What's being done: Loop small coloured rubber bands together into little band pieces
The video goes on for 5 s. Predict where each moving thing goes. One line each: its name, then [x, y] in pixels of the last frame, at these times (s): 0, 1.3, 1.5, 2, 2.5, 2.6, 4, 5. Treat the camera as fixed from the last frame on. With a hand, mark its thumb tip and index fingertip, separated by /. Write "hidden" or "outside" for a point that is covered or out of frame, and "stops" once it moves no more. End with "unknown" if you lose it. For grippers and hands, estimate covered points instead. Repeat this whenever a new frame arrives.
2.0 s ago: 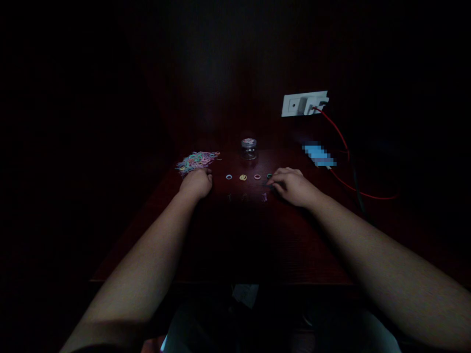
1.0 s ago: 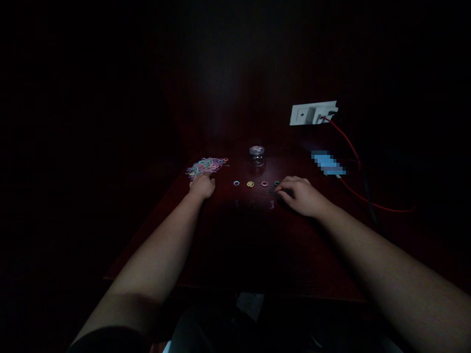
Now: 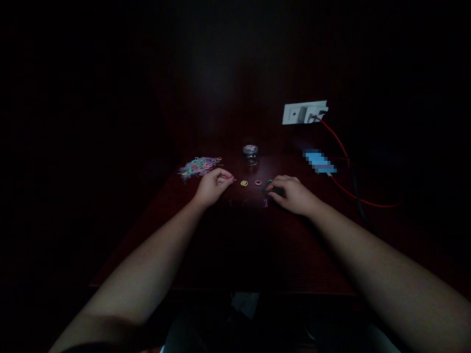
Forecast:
small pink rubber band: [235, 179] [262, 191] stops
left hand: [234, 181]/[231, 179] [257, 193]/[257, 190] [257, 193]/[256, 190] [259, 191]/[256, 188] [257, 194]/[256, 188] [257, 193]/[256, 187] [257, 193]/[259, 192] [256, 194]/[257, 194]

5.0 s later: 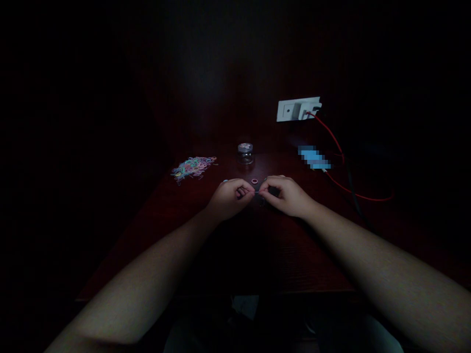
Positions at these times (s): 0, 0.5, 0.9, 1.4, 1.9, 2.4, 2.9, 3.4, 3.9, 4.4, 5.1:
left hand: [253, 193]/[254, 194] [253, 196]/[253, 197] stops

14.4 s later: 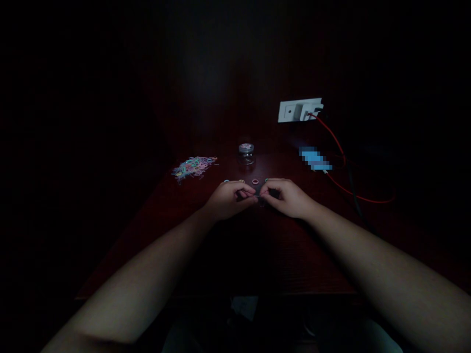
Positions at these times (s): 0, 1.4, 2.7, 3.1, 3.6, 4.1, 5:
left hand: [257, 199]/[255, 195] [250, 194]/[250, 196] [243, 188]/[242, 190] stops

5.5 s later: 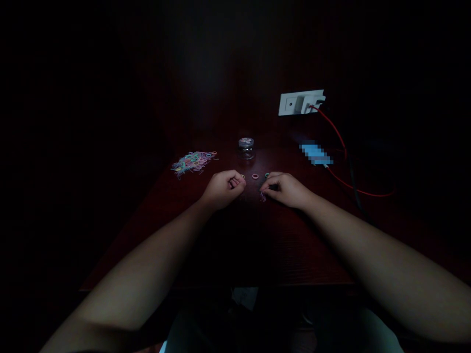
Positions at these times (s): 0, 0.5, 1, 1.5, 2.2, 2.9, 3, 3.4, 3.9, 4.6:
small pale rubber band: hidden hidden hidden hidden hidden [245, 178] [248, 179] [256, 187] stops
left hand: [245, 184]/[243, 186] [244, 184]/[243, 186] [244, 185]/[242, 187] [203, 175]/[203, 171] [200, 178]/[203, 175] [241, 180]/[242, 178] [243, 183]/[244, 181] [251, 189]/[253, 186] stops

